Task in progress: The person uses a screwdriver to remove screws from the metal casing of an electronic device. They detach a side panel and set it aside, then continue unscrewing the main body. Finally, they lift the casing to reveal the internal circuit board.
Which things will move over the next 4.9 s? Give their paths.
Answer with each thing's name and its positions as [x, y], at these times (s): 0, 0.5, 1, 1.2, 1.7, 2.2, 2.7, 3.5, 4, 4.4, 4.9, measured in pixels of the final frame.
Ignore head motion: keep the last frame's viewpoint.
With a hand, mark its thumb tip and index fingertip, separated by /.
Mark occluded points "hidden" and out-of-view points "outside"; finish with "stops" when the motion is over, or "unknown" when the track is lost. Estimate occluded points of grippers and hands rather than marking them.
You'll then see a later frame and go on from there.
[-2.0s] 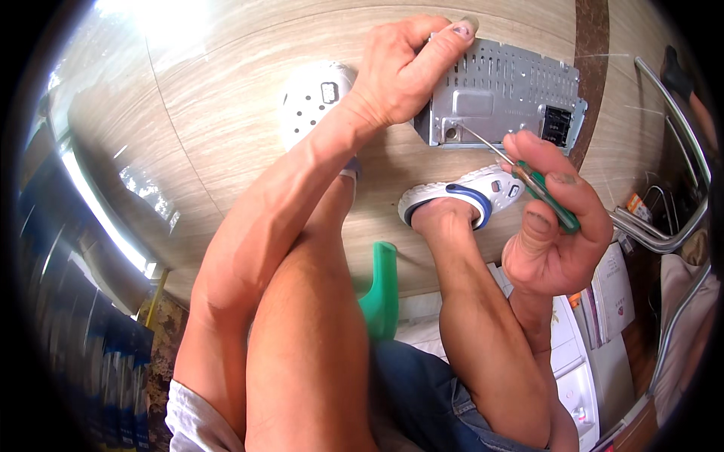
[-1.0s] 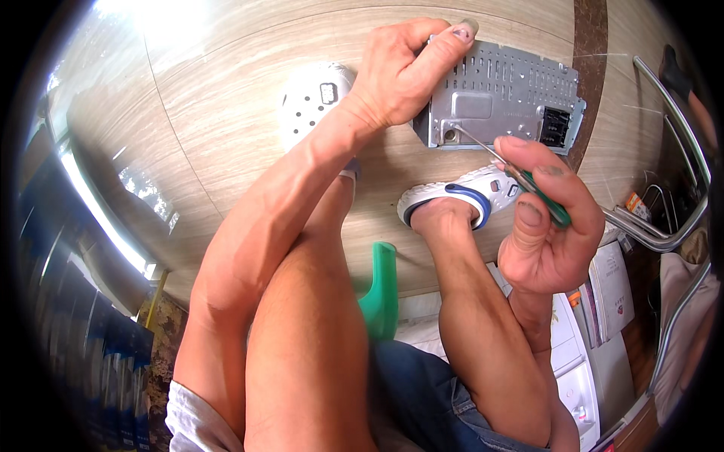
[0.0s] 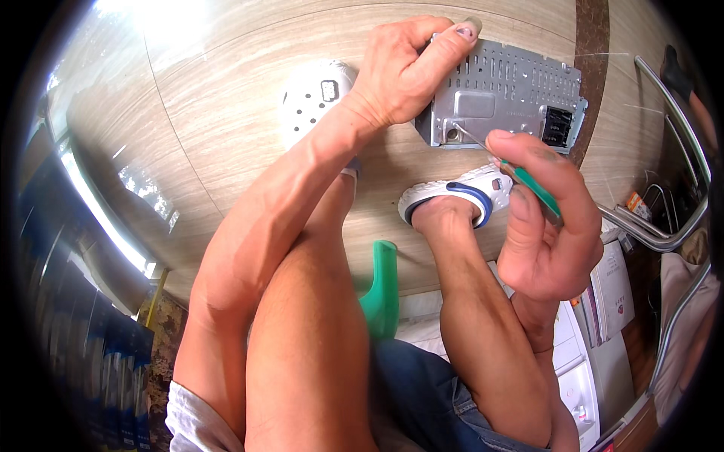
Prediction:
green-handled screwdriver: [516, 172] [492, 176] [506, 176] [514, 173] [512, 173] [506, 173] [506, 172] [515, 174] [517, 180] [517, 175] [539, 175]
left hand: [473, 33]/[458, 55] [477, 36]/[458, 56] [478, 33]/[462, 54] [483, 34]/[467, 53] [482, 39]/[467, 58] [476, 27]/[450, 65] [477, 20]/[455, 57] [483, 46]/[467, 62] [481, 33]/[460, 64] [475, 32]/[457, 62] [462, 33]/[450, 60]
right hand: [517, 185]/[523, 141] [483, 188]/[501, 161] [497, 181]/[540, 138] [498, 172]/[539, 125] [504, 169]/[543, 119] [498, 168]/[522, 122] [492, 168]/[512, 158] [494, 159]/[529, 149] [465, 163]/[515, 170] [488, 158]/[541, 127] [522, 144]/[538, 117]

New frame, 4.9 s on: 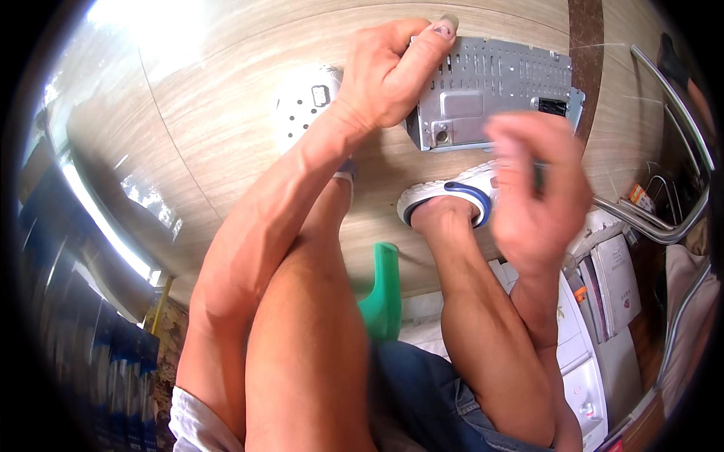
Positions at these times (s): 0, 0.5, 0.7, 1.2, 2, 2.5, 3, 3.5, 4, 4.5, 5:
silver metal car stereo chassis: [490, 89] [499, 87] [498, 87] [471, 88] [431, 71] [450, 84] [466, 91] [470, 94] [474, 96] [464, 91] [463, 88]
green-handled screwdriver: [536, 172] [468, 148] [462, 153] [525, 169] [542, 151] [538, 148] [539, 144] [543, 142] [541, 140] [544, 146] [544, 146]
left hand: [453, 29]/[443, 58] [457, 33]/[447, 56] [456, 32]/[447, 56] [386, 32]/[393, 47] [330, 12]/[362, 23] [359, 14]/[378, 28] [388, 16]/[397, 34] unknown
right hand: [518, 141]/[532, 112] [455, 138]/[457, 101] [455, 136]/[458, 104] [512, 138]/[529, 122] [540, 141]/[542, 139] stops

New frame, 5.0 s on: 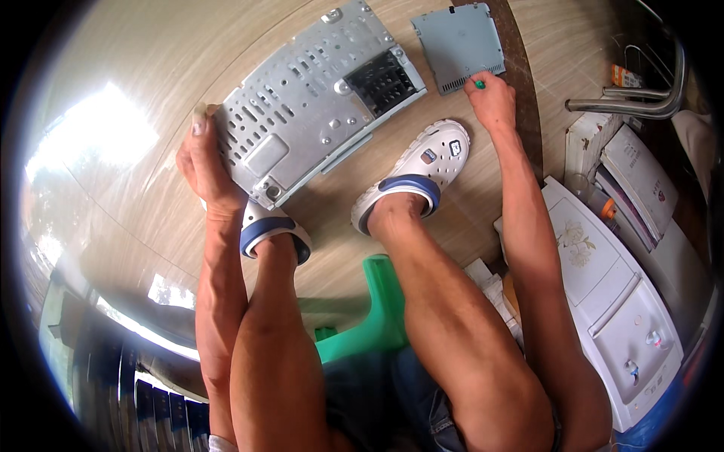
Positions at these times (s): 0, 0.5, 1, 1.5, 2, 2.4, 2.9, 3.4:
silver metal car stereo chassis: [313, 105] [321, 103] [314, 108] [309, 106] [299, 111] [297, 112] [304, 105] [305, 108]
green-handled screwdriver: [478, 84] [491, 83] [489, 118] [321, 196] [313, 198] [309, 192] [305, 189] [314, 192]
left hand: [195, 115]/[227, 106] [197, 118]/[225, 104] [213, 109]/[244, 119] [220, 100]/[265, 110] [224, 98]/[272, 99] [224, 99]/[272, 105] stops
right hand: [468, 81]/[472, 79] [475, 78]/[478, 78] [493, 87]/[482, 91] [302, 186]/[284, 183] [307, 188]/[286, 189] [312, 189]/[291, 188] [307, 187]/[285, 186] [311, 184]/[287, 183]

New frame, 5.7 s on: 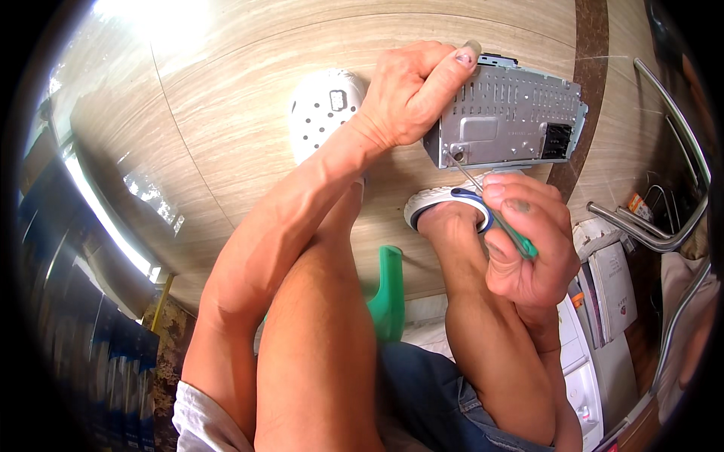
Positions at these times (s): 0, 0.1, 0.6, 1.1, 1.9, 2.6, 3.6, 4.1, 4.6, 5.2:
green-handled screwdriver: [494, 209] [493, 209] [489, 207] [483, 208] [472, 204] [476, 201] [476, 199] [475, 192] [467, 185] [468, 194]
right hand: [472, 227]/[503, 203] [471, 226]/[500, 202] [461, 217]/[488, 207] [462, 218]/[474, 205] [449, 222]/[469, 209] [464, 208]/[479, 193] [457, 211]/[476, 196] [460, 202]/[477, 190] [468, 206]/[476, 193] [479, 218]/[483, 221]

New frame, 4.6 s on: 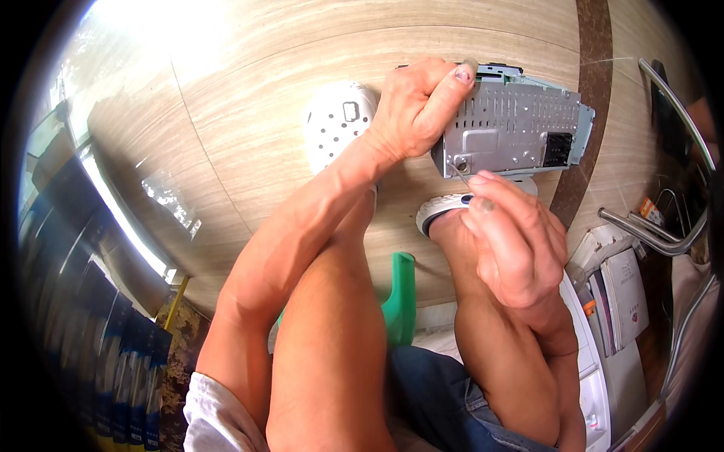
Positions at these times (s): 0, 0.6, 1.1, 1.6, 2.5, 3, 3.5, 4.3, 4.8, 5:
silver metal car stereo chassis: [508, 125] [509, 126] [508, 127] [509, 130] [510, 122] [509, 127] [507, 126] [506, 130] [472, 115] [464, 109]
green-handled screwdriver: [469, 190] [471, 198] [468, 194] [471, 219] [478, 219] [481, 210] [472, 209] [465, 207] [596, 187] [566, 169]
left hand: [465, 71]/[461, 96] [465, 69]/[454, 97] [466, 73]/[455, 97] [469, 81]/[459, 103] [464, 65]/[453, 97] [470, 76]/[464, 95] [466, 72]/[457, 98] [443, 77]/[435, 101] [399, 52]/[413, 73] [378, 46]/[405, 67]
right hand: [471, 209]/[476, 196] [481, 221]/[485, 223] [486, 216]/[481, 215] [468, 218]/[476, 205] [474, 216]/[479, 211] [473, 208]/[489, 210] [471, 216]/[479, 215] [464, 214]/[477, 211] [586, 179]/[586, 172] [560, 158]/[564, 152]

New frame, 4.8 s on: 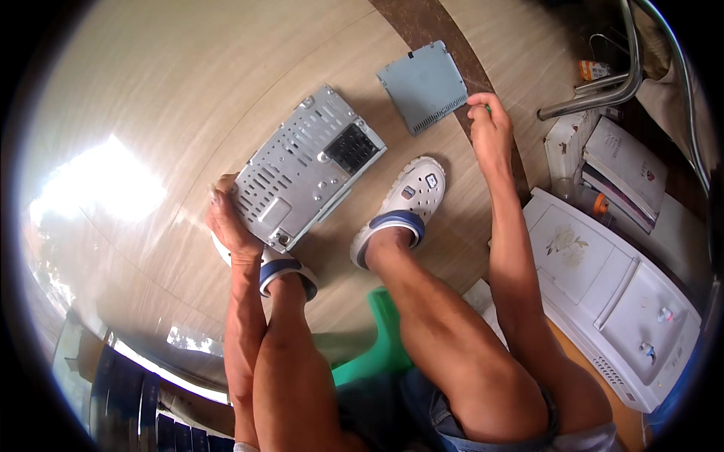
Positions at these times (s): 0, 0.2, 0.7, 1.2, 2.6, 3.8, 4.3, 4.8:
green-handled screwdriver: [486, 108] [455, 114] [443, 112] [443, 106] [274, 201] [274, 208] stops
left hand: [209, 191]/[242, 180] [194, 200]/[234, 181] [198, 205]/[241, 182] [217, 198]/[260, 179] [225, 171]/[273, 174] [225, 171]/[271, 174] [225, 169]/[273, 173] [231, 174]/[275, 173]
right hand: [469, 110]/[466, 103] [440, 111]/[441, 100] [430, 108]/[431, 100] [432, 102]/[436, 100] [263, 210]/[259, 205] [264, 207]/[254, 205] stops

